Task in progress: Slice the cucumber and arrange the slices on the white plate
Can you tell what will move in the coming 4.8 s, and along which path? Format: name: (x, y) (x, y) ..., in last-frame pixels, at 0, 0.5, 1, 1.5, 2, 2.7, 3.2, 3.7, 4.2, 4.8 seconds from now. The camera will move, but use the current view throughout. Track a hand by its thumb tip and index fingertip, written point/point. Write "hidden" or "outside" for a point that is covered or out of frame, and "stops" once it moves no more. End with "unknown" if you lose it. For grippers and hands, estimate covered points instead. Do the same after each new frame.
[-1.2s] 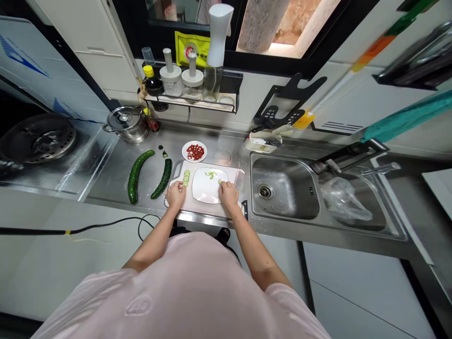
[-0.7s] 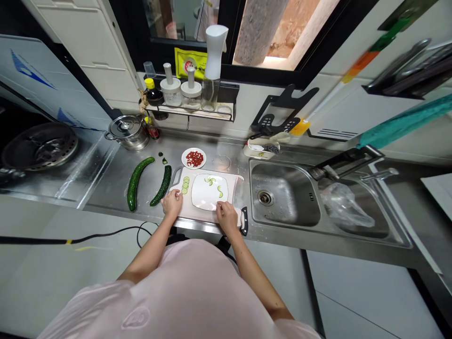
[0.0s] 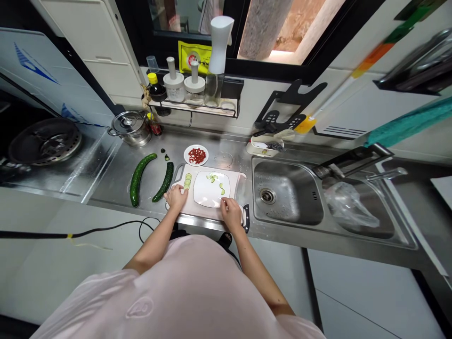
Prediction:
thin round cucumber slice: (186, 187) (186, 187) (195, 184) (207, 186) (208, 185) (210, 187) (209, 186) (209, 183) stops
left hand: (186, 190)/(183, 189) (185, 190)/(184, 188) (194, 184)/(192, 182) (207, 187)/(205, 182) (208, 187)/(206, 180) (207, 181)/(213, 182) (209, 185)/(210, 177) stops
right hand: (223, 202)/(220, 200) (224, 203)/(221, 201) (222, 197)/(219, 195) (210, 186)/(209, 184) (211, 184)/(211, 186) stops

